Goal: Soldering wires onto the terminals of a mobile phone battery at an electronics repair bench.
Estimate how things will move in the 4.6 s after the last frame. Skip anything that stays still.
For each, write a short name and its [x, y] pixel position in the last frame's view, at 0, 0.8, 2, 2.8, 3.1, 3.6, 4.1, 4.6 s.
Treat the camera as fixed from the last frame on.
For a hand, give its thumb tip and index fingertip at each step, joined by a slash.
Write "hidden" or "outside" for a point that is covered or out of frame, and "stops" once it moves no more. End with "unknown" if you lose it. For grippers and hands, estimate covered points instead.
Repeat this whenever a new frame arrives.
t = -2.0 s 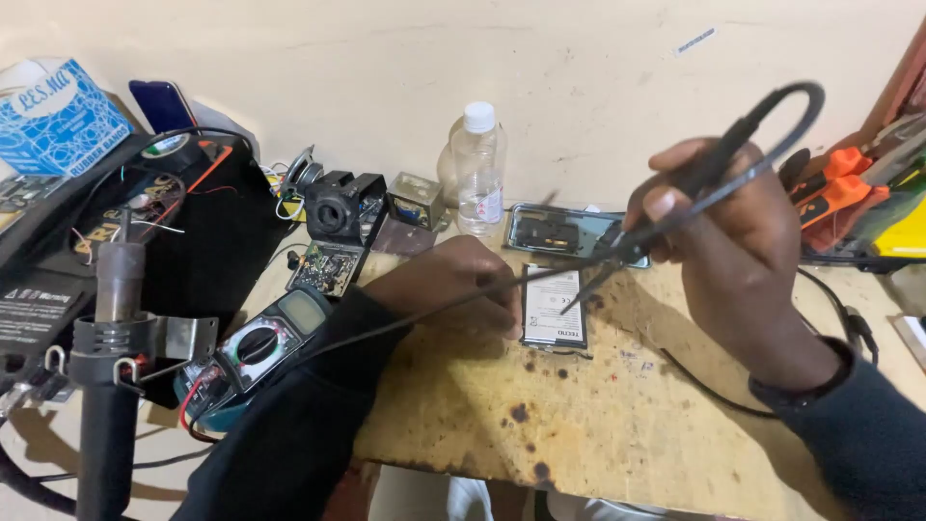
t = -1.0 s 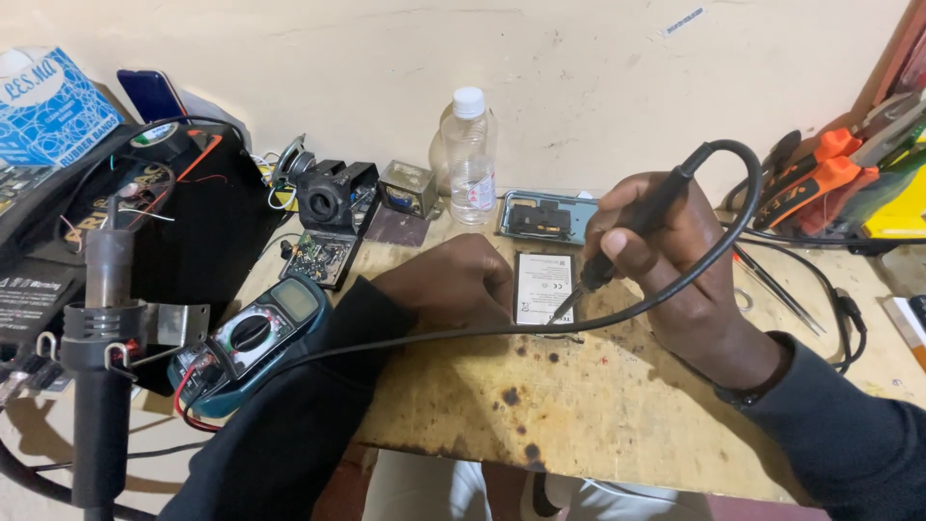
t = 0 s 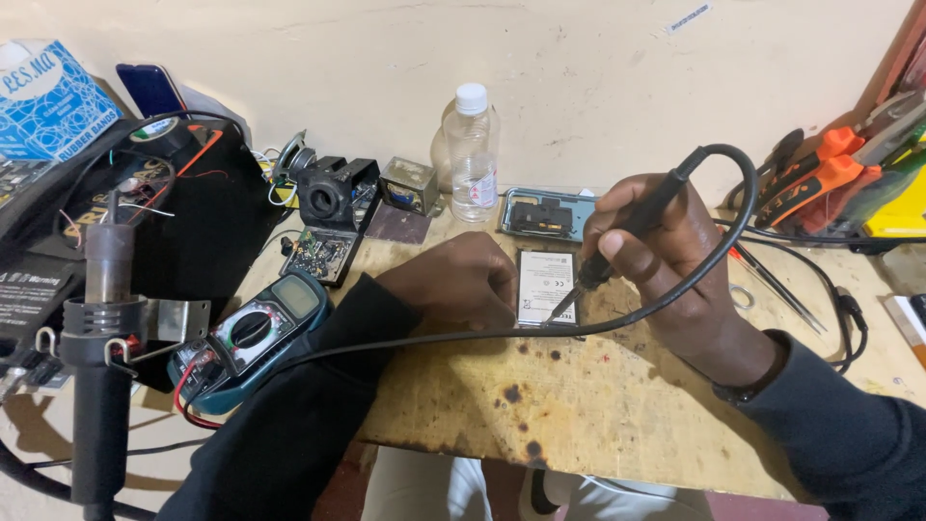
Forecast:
left hand: [497, 322]/[490, 329] [502, 324]/[491, 329] [505, 323]/[497, 325] [503, 321]/[497, 325] [508, 322]/[500, 325] [507, 323]/[499, 325] [513, 321]/[509, 319] [532, 315]/[517, 314]

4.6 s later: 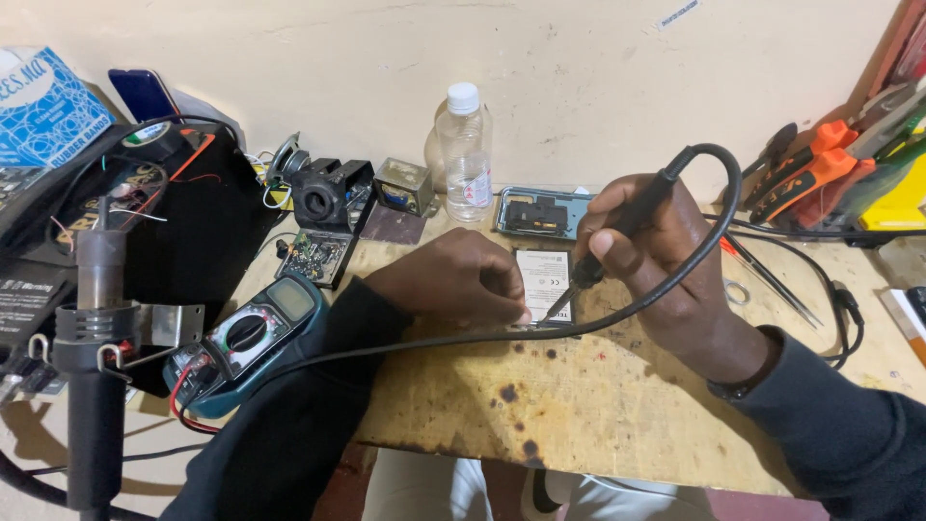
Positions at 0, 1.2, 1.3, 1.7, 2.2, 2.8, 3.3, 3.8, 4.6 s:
black soldering iron: [627, 229] [627, 229] [627, 229] [631, 226] [627, 228] [629, 227] [635, 219] [625, 174] [625, 190]
left hand: [527, 314]/[512, 313] [528, 321]/[508, 313] [527, 320]/[507, 313] [526, 321]/[506, 316] [529, 319]/[509, 313] [531, 322]/[511, 315] [527, 320]/[511, 318] [528, 310]/[515, 309] [505, 306]/[520, 300]
right hand: [601, 236]/[597, 209] [603, 236]/[599, 210] [603, 236]/[599, 207] [606, 234]/[604, 208] [602, 235]/[601, 209] [603, 235]/[601, 209] [608, 226]/[607, 204] [611, 154]/[609, 137] [604, 174]/[604, 160]

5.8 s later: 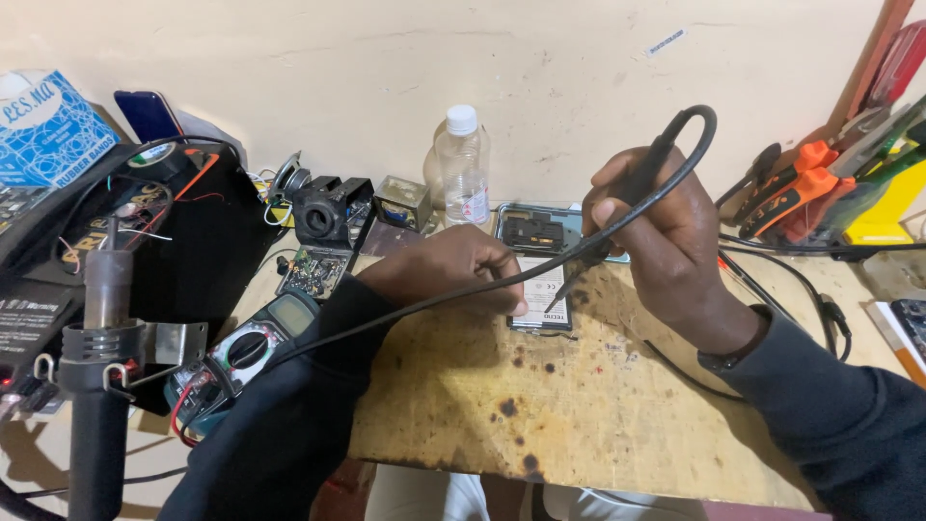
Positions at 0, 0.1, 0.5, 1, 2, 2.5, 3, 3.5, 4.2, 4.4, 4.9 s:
black soldering iron: [622, 207] [622, 206] [623, 205] [623, 205] [616, 211] [611, 214] [606, 220] [622, 207] [600, 188] stops
left hand: [527, 307]/[509, 310] [533, 305]/[512, 311] [532, 307]/[512, 313] [539, 299]/[517, 310] [528, 307]/[517, 312] [529, 309]/[516, 313] [523, 314]/[516, 318] [515, 297]/[499, 303] [474, 257]/[472, 265] [474, 265]/[472, 274] [478, 267]/[469, 277]
right hand: [601, 200]/[598, 183] [602, 201]/[598, 182] [602, 199]/[599, 182] [602, 201]/[598, 180] [596, 210]/[591, 190] [593, 216]/[586, 192] [586, 219]/[582, 200] [597, 202]/[603, 184] [567, 198]/[586, 184] [568, 198]/[584, 185] [566, 195]/[582, 190]

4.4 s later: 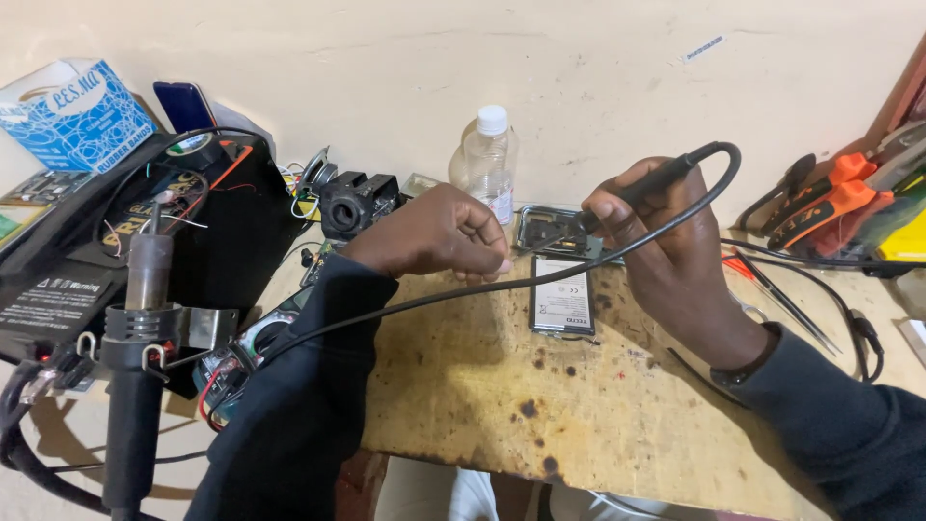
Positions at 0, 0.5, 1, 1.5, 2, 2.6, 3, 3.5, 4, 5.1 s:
black soldering iron: [634, 192] [631, 194] [631, 195] [632, 195] [676, 183] [649, 207] [642, 217] [636, 221] stops
left hand: [500, 266]/[498, 274] [505, 268]/[495, 278] [506, 269]/[496, 277] [501, 270]/[496, 279] [531, 283]/[524, 286] [549, 312]/[532, 315] [551, 306]/[535, 319] [540, 304]/[533, 312] [548, 310]/[534, 313] [547, 310]/[535, 313]
right hand: [601, 202]/[618, 190] [599, 199]/[615, 195] [597, 203]/[616, 193] [598, 202]/[614, 196] [655, 181]/[661, 151] [630, 209]/[621, 184] [622, 220]/[613, 197] [615, 227]/[608, 202] [614, 230]/[607, 205] [612, 235]/[604, 207]

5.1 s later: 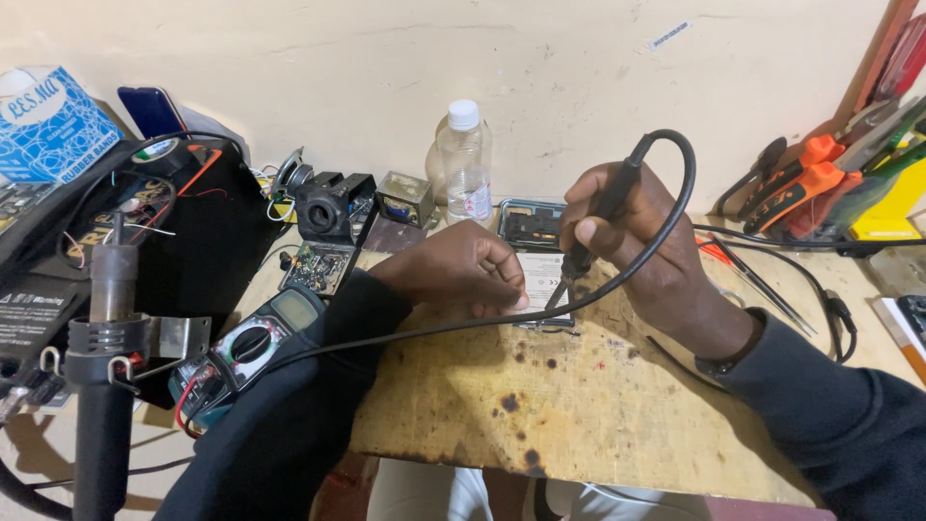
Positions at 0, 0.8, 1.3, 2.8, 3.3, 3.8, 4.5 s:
black soldering iron: [603, 213] [608, 210] [635, 160] [575, 269] [586, 262] [604, 247] [667, 160]
left hand: [525, 304]/[514, 307] [522, 301]/[509, 307] [514, 305]/[506, 306] [528, 266]/[512, 270] [539, 270]/[545, 262] [530, 278]/[529, 280] [520, 301]/[507, 312]
right hand: [581, 227]/[575, 199] [585, 222]/[578, 196] [615, 161]/[623, 149] [528, 289]/[543, 275] [535, 271]/[551, 274] [566, 242]/[554, 236] [637, 173]/[647, 160]

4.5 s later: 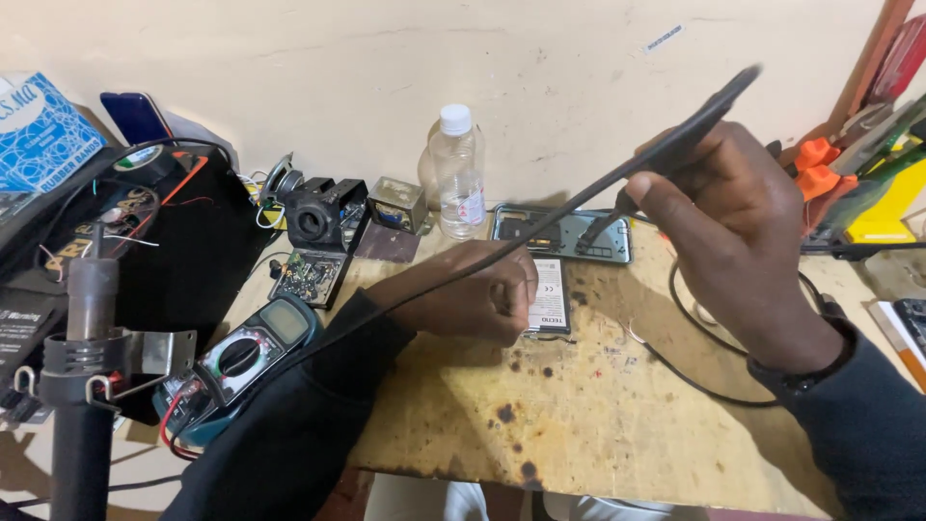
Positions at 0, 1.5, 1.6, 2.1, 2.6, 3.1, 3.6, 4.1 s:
black soldering iron: [663, 165] [626, 237] [625, 238] stops
left hand: [514, 307]/[501, 320] [520, 317]/[496, 321] stops
right hand: [632, 178]/[643, 164] [603, 261]/[600, 247] [601, 258]/[599, 248] [602, 262]/[598, 250] [606, 264]/[601, 251] stops

